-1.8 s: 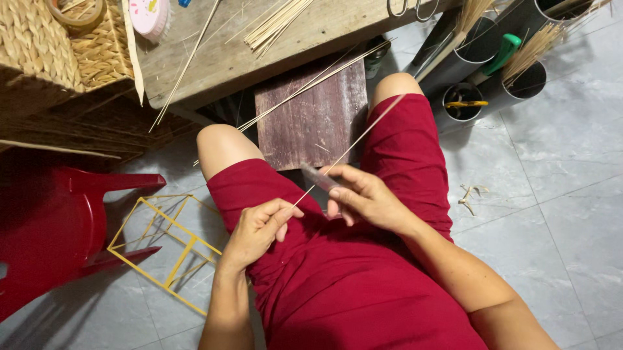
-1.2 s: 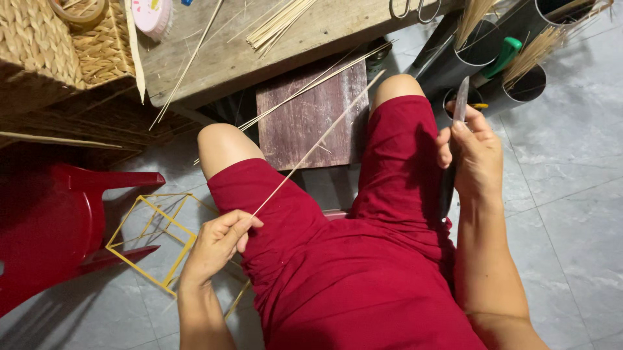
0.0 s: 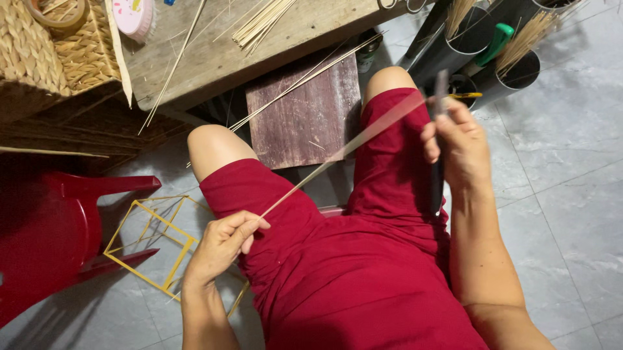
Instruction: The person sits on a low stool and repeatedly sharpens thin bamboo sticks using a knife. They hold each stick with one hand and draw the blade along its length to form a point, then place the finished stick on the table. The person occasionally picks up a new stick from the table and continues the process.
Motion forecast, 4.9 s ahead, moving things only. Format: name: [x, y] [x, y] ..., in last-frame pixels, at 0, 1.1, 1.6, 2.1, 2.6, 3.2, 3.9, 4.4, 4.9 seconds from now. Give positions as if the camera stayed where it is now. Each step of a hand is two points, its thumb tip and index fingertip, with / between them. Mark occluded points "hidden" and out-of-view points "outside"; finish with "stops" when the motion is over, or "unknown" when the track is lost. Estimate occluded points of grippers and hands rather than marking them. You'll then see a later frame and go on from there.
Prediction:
knife with black handle: [439, 143] [386, 148] [383, 154] [384, 161] [380, 161] [379, 158] [366, 170] [442, 121] [375, 179]
thin bamboo stick: [295, 189] [266, 98] [294, 90] hidden hidden hidden hidden hidden hidden
thin bamboo stick: [182, 52] [182, 52] [182, 52] [182, 52] [174, 7] [146, 12] [326, 131] [309, 171] [320, 161]
left hand: [255, 221]/[266, 226] [289, 89]/[291, 84] [297, 88]/[293, 81] [199, 25]/[188, 16] [188, 21]/[185, 20] [165, 8]/[162, 8] [316, 156]/[313, 156] [276, 191]/[275, 192] [302, 181]/[299, 182]
right hand: [440, 115]/[433, 102] [380, 117]/[371, 108] [375, 124]/[364, 115] [377, 135]/[364, 128] [371, 136]/[359, 128] [366, 130]/[354, 120] [354, 157]/[341, 133] [440, 97]/[438, 91] [363, 163]/[349, 140]

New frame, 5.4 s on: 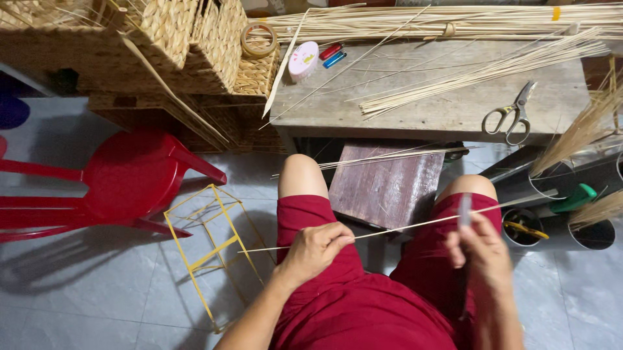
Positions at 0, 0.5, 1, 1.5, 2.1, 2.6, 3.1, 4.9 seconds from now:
knife with black handle: [463, 255] [492, 270] [412, 262] [488, 261] [526, 284] [408, 268] [506, 273] hidden
thin bamboo stick: [399, 228] [406, 210] [410, 232] [390, 240] [344, 235] [373, 253] [360, 246] [373, 235]
left hand: [350, 238]/[348, 237] [346, 234]/[349, 238] [356, 242]/[356, 244] [331, 246]/[334, 247] [303, 244]/[305, 246] [355, 256]/[353, 259] [317, 251]/[318, 254] [349, 236]/[348, 237]
right hand: [466, 228]/[459, 214] [499, 241]/[495, 217] [406, 246]/[399, 229] [491, 239]/[488, 223] [545, 255]/[545, 243] [405, 258]/[396, 239] [519, 248]/[517, 234] [459, 215]/[457, 200]

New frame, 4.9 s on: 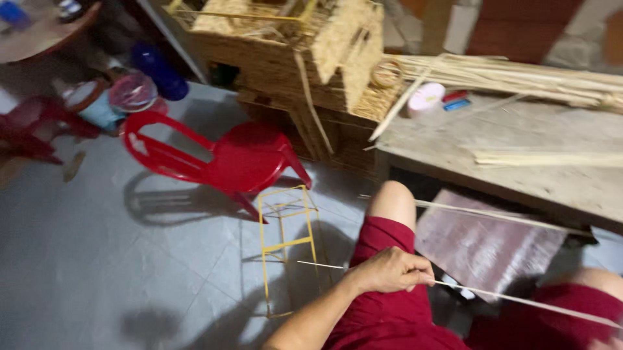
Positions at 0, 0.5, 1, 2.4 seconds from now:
knife with black handle: hidden hidden [582, 320] outside
thin bamboo stick: [462, 288] [461, 281] [464, 283] [428, 282]
left hand: [430, 280]/[428, 281] [458, 281]/[456, 282] [437, 277]/[437, 276] [401, 278]/[400, 280]

